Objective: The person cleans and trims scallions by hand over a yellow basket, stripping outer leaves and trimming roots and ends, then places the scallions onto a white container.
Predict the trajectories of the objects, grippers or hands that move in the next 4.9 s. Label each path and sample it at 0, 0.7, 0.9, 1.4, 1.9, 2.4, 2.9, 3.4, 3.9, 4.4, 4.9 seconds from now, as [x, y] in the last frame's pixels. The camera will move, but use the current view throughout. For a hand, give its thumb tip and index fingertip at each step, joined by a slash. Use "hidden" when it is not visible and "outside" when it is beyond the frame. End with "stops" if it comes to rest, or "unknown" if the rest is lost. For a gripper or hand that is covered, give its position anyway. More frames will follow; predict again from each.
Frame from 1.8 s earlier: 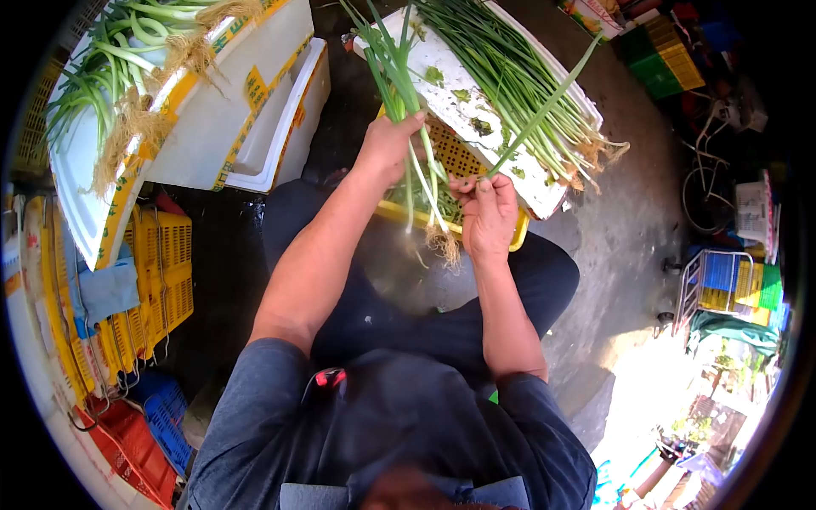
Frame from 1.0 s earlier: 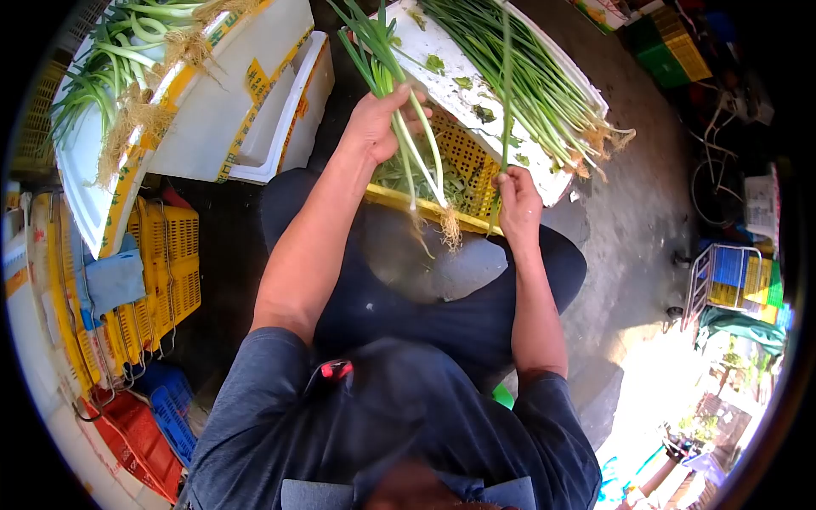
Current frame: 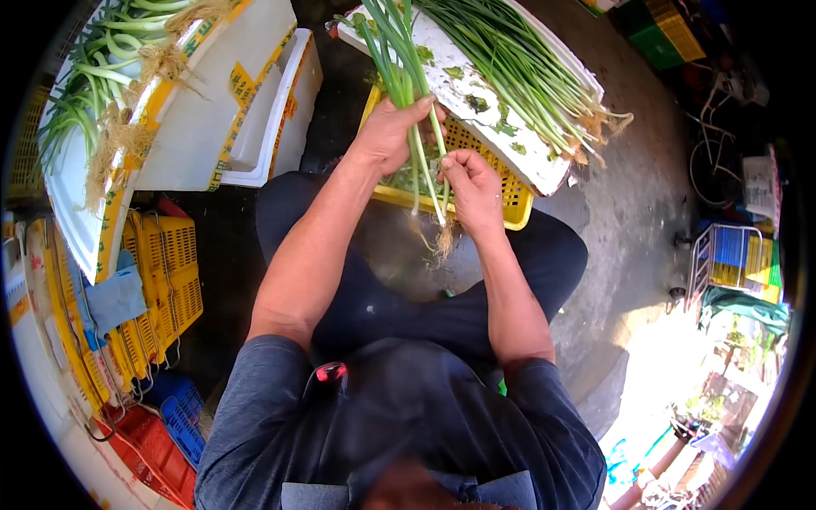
bunch of scallions: [409, 97] [418, 100] [418, 100] [373, 84] [427, 93] [419, 70] [515, 53] [423, 148] [390, 196] [376, 201] [370, 204]
left hand: [430, 101]/[433, 98] [435, 108]/[441, 106] [433, 106]/[438, 106] [387, 79]/[395, 84] [445, 123]/[446, 121] [439, 111]/[441, 110] [466, 103]/[449, 111] [358, 203]/[341, 207] [337, 247]/[320, 243] [326, 253]/[316, 253] [315, 257]/[305, 261]
right hand: [446, 160]/[441, 164] [452, 166]/[448, 168] [456, 163]/[450, 165] [505, 197]/[499, 199] [440, 169]/[445, 149] [442, 226]/[447, 224] [555, 200]/[552, 196] [633, 215]/[636, 210] [557, 187]/[564, 178] [559, 182]/[556, 172] [566, 167]/[574, 144]

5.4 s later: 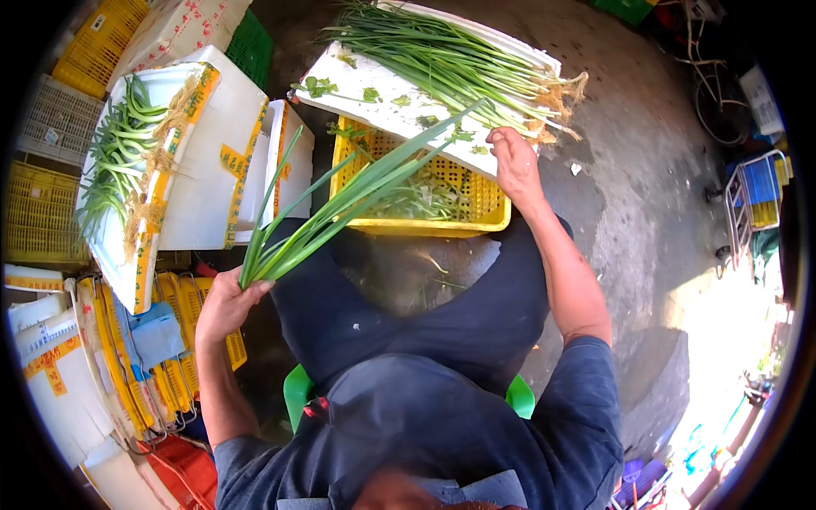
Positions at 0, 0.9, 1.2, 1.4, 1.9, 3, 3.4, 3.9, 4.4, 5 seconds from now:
bunch of scallions: [309, 236] [315, 250] [315, 253] [311, 253] [323, 251] [311, 263] [306, 263] [310, 275] [312, 276] [250, 259]
left hand: [271, 284]/[268, 285] [272, 293]/[271, 284] [271, 294]/[269, 288] [269, 294]/[267, 289] [277, 292]/[273, 290] [278, 293]/[277, 285] [275, 294]/[275, 285] [278, 303]/[277, 294] [281, 303]/[277, 295] [243, 292]/[243, 285]
right hand: [497, 138]/[490, 140] [444, 158]/[428, 142] [434, 169]/[431, 168] [429, 177]/[428, 174] [458, 162]/[460, 163] [464, 145]/[462, 148] [474, 141]/[471, 134] [436, 138]/[432, 130] [376, 213]/[375, 208] [420, 172]/[415, 158]

